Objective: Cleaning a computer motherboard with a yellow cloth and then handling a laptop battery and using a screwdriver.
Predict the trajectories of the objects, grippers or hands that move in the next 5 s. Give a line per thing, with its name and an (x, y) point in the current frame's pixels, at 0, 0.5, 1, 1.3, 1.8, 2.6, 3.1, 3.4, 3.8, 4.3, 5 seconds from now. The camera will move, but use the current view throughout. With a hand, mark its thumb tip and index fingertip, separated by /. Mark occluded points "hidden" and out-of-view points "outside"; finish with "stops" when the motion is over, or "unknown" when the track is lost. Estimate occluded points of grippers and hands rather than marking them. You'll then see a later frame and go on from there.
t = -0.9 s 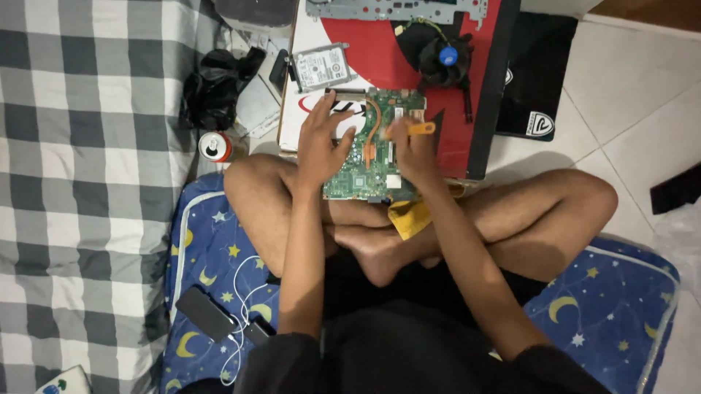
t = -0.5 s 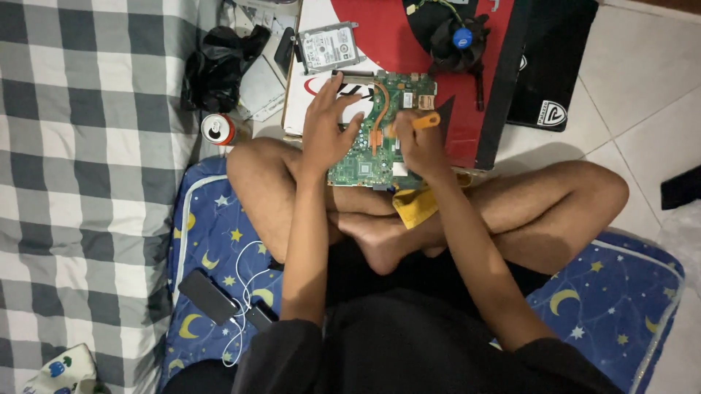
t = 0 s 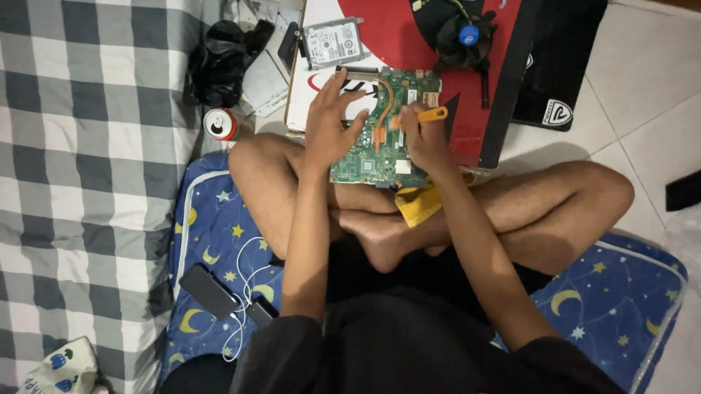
small orange-handled brush: (419, 117) (417, 128) (418, 122) (416, 127) (419, 123) (412, 143) (380, 165) (371, 173) (385, 145) (371, 170) (403, 164)
right hand: (404, 111)/(404, 134) (403, 116)/(402, 139) (403, 111)/(403, 133) (402, 114)/(402, 137) (403, 113)/(402, 136) (392, 140)/(395, 156) (368, 167)/(371, 169) (364, 175)/(359, 176) (374, 160)/(367, 161) (365, 172)/(361, 174) (389, 168)/(378, 168)

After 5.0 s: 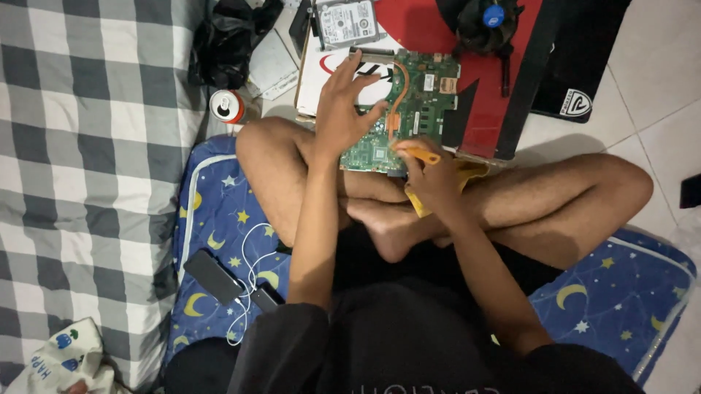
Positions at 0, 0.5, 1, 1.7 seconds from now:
small orange-handled brush: (417, 153) (404, 168) (396, 161) (400, 166)
right hand: (403, 157)/(391, 156) (396, 164)/(386, 164) (393, 156)/(381, 152) (390, 164)/(383, 166)

